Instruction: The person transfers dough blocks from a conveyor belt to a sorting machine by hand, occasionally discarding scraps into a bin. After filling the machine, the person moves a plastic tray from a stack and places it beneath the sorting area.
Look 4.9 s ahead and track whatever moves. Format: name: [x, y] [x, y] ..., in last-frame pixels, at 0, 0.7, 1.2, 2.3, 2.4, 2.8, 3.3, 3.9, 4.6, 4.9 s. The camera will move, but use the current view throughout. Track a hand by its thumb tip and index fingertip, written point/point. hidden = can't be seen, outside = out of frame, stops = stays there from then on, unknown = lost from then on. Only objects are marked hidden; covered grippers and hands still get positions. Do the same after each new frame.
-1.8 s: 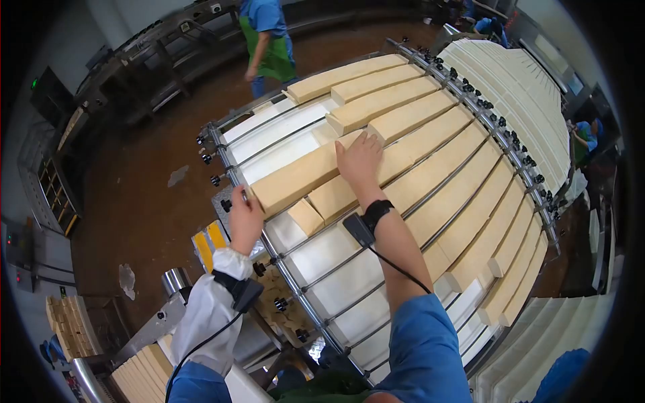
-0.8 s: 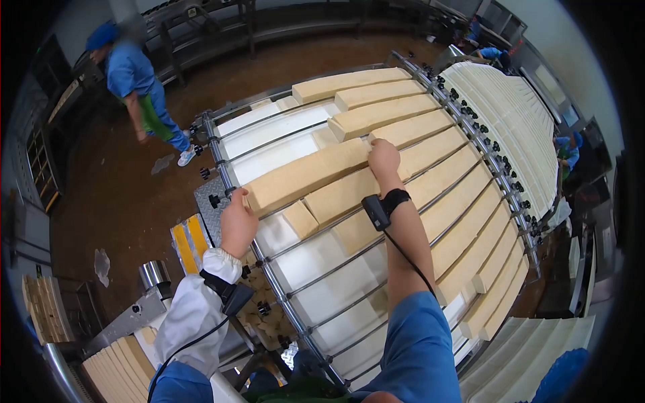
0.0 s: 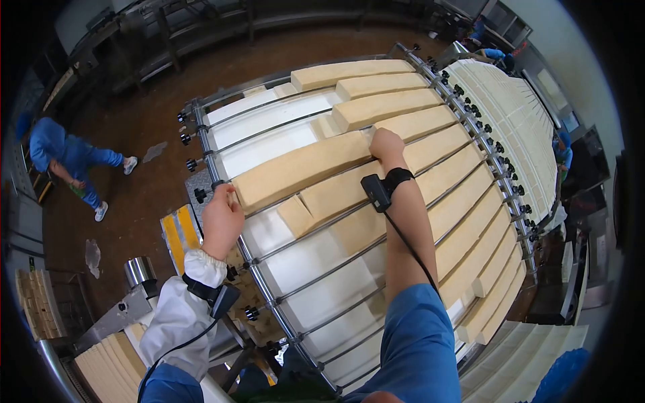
long beige dough block: [301, 168] [327, 160] stops
long beige dough block: hidden [127, 378] [132, 391] [174, 376] [169, 356] [193, 171] [257, 117] [313, 100] stops
long beige dough block: hidden [134, 370] [134, 370] [134, 370] [134, 370] [134, 370] [134, 370] [134, 370] [154, 375] [158, 379]
small dough scrap: [372, 134] [331, 235] hidden hidden hidden hidden hidden hidden hidden hidden
left hand: [234, 203]/[233, 189] [238, 218]/[233, 208] outside [194, 401]/[170, 391] [184, 384]/[158, 372] [159, 225]/[134, 199] [213, 122]/[201, 114] [203, 133]/[196, 129] outside outside/[177, 400]
right hand: [376, 143]/[378, 142] [327, 253]/[338, 237] [131, 365]/[119, 349] [174, 349]/[164, 340] [174, 323]/[160, 312] [243, 152]/[233, 116] [300, 93]/[317, 70] [378, 242]/[384, 224] [132, 352]/[120, 333] [127, 346]/[123, 331]

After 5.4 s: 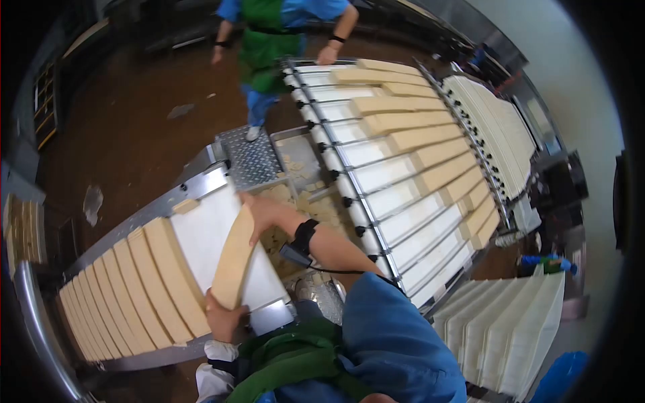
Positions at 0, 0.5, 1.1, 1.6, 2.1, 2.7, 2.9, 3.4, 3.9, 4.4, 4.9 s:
long beige dough block: [235, 257] [384, 232] [418, 214] [441, 203] stops
long beige dough block: [158, 285] [158, 285] [158, 285] [158, 285] [177, 280] [192, 284] [190, 280] [218, 276] [352, 222] [384, 171] [408, 168]
small dough scrap: hidden hidden [393, 230] [344, 217] hidden hidden hidden hidden hidden hidden hidden
left hand: [240, 306]/[214, 288] [360, 266]/[352, 237] [394, 229]/[390, 224] [331, 251]/[323, 247] [216, 341]/[192, 333] [206, 338]/[193, 323] [207, 333]/[193, 317] [218, 320]/[190, 301] [326, 257]/[310, 228] [361, 182]/[346, 166] [358, 182]/[355, 178]
right hand: [253, 240]/[243, 201] [416, 221]/[415, 198] [420, 221]/[429, 203] [394, 224]/[410, 199] [173, 302]/[158, 283] [147, 253]/[144, 233] [151, 247]/[150, 230] [242, 268]/[213, 229] [389, 213]/[389, 189] [403, 168]/[413, 150] [398, 220]/[403, 201]

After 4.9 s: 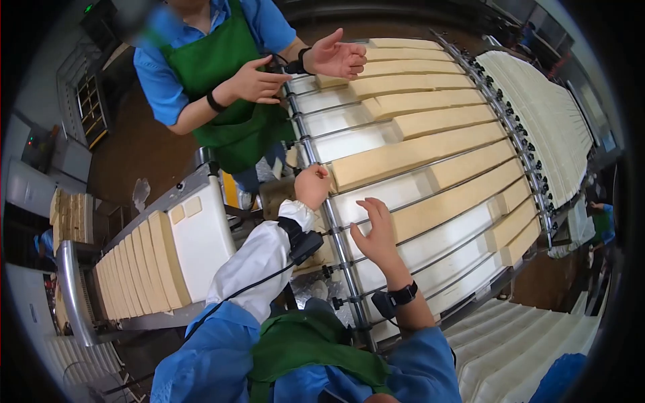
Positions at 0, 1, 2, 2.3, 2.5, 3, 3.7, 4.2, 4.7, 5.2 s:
long beige dough block: [168, 260] [179, 259] [213, 256] [306, 229] [356, 201] [413, 187] [406, 186] stops
long beige dough block: hidden [168, 264] [168, 264] [168, 264] [168, 264] [168, 264] [168, 264] [186, 263] [185, 259] [207, 265]
small dough scrap: hidden hidden hidden hidden hidden [349, 201] [231, 274] hidden hidden hidden
left hand: [325, 178]/[323, 173] [189, 304]/[177, 292] [202, 284]/[190, 266] [266, 260]/[255, 233] [312, 235]/[302, 200] [342, 201]/[336, 181] [183, 270]/[163, 258] [182, 306]/[172, 295] [177, 298]/[174, 290] [187, 297]/[175, 279]
right hand: [355, 225]/[361, 202] [161, 237]/[157, 217] [231, 238]/[225, 227] [350, 223]/[350, 191] [394, 178]/[416, 161] [349, 214]/[360, 190] [237, 255]/[234, 236] [150, 243]/[147, 225] [152, 238]/[152, 218] [213, 261]/[207, 230]

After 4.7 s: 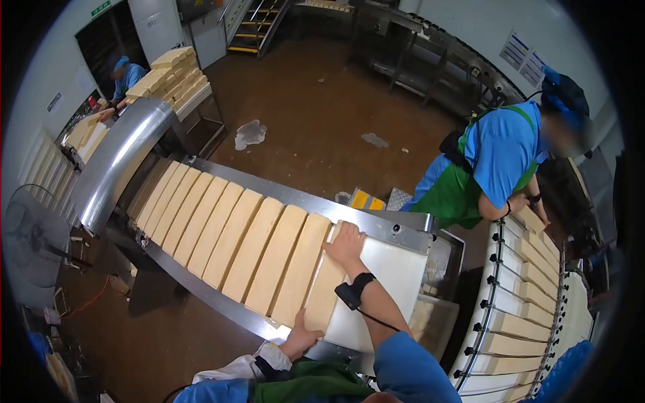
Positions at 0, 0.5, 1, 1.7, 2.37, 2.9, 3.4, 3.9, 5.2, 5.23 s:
long beige dough block: [329, 282] [353, 309] [458, 379] [489, 377] [509, 379] stops
long beige dough block: [276, 259] [276, 259] hidden hidden hidden hidden hidden hidden [328, 287] [327, 288]
small dough scrap: hidden hidden hidden [484, 383] [494, 383] [494, 384] [493, 385] [503, 384] hidden hidden
small dough scrap: hidden hidden hidden hidden hidden [526, 376] [526, 376] [516, 389] hidden hidden
left hand: [324, 331]/[306, 310] [333, 335]/[328, 306] [446, 397]/[458, 374] [485, 383]/[490, 375] [494, 380]/[498, 377] [493, 380]/[497, 378] [493, 381]/[496, 379] [502, 382]/[504, 379] [320, 341]/[303, 317] [320, 341]/[303, 317]
right hand: [326, 242]/[343, 225] [387, 321]/[404, 293] [486, 389]/[500, 375] [524, 366]/[516, 375] [523, 376]/[526, 379] [522, 381]/[520, 382] [527, 379]/[526, 380] [518, 391]/[518, 391] [329, 247]/[340, 228] [330, 247]/[340, 228]

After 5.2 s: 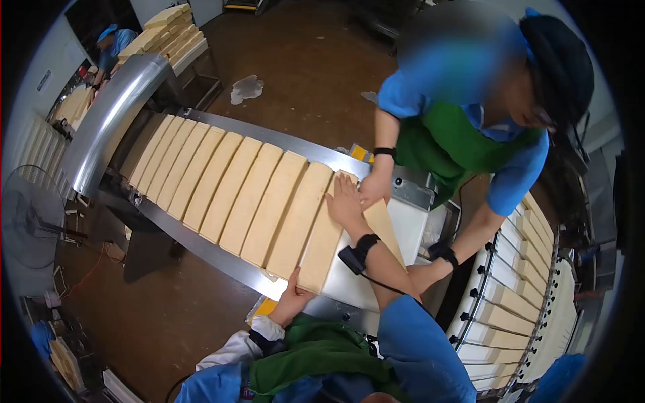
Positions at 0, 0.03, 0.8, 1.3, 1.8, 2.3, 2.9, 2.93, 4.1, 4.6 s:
long beige dough block: [324, 237] [324, 237] [367, 261] [460, 349] [465, 374] [487, 374] [493, 373] stops
long beige dough block: [274, 210] [274, 210] [274, 210] hidden hidden hidden hidden hidden [311, 226] [313, 234]
small dough scrap: hidden hidden hidden hidden hidden [472, 376] [464, 365] [465, 364] hidden hidden
left hand: [316, 295]/[298, 269] [315, 295]/[298, 270] [333, 286]/[328, 252] [432, 358]/[451, 334] [447, 384]/[457, 366] [476, 373]/[476, 370] [467, 360]/[469, 356] [469, 358]/[471, 354] [300, 287]/[282, 262] [309, 280]/[289, 257]
right hand: [327, 196]/[338, 176] [327, 195]/[338, 177] [387, 273]/[408, 235] [474, 360]/[489, 347] [475, 381]/[492, 366] [468, 394]/[481, 389] [474, 376]/[480, 373] [474, 375]/[479, 373] [328, 200]/[337, 181] [316, 185]/[331, 171]

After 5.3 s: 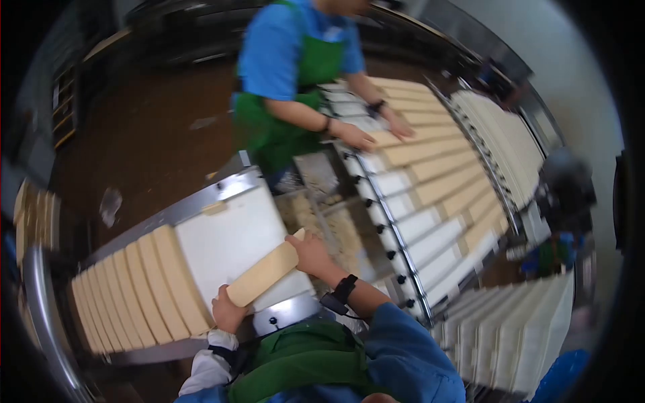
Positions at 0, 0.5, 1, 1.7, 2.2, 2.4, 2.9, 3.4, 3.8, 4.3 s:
long beige dough block: [263, 274] [449, 293] [475, 259] [495, 236] [495, 236] [495, 236] hidden hidden hidden hidden
long beige dough block: [164, 287] [164, 287] [164, 287] [164, 287] [164, 287] [164, 287] [198, 273] [211, 277] [245, 272] [258, 271]
small dough scrap: hidden hidden hidden [467, 268] [398, 247] [348, 247] hidden hidden hidden hidden
left hand: [248, 303]/[231, 288] [430, 321]/[424, 297] [458, 276]/[457, 270] [466, 266]/[465, 265] [399, 267]/[395, 252] [347, 281]/[334, 265] [219, 327]/[197, 323] [216, 319]/[198, 313] [227, 314]/[204, 296] [250, 298]/[234, 277]
right hand: [295, 257]/[289, 236] [474, 283]/[473, 264] [485, 275]/[495, 255] [475, 272]/[482, 261] [483, 233]/[494, 224] [491, 195]/[504, 187] [185, 256]/[177, 239] [165, 247]/[164, 230] [231, 232]/[247, 210] [305, 247]/[300, 234]

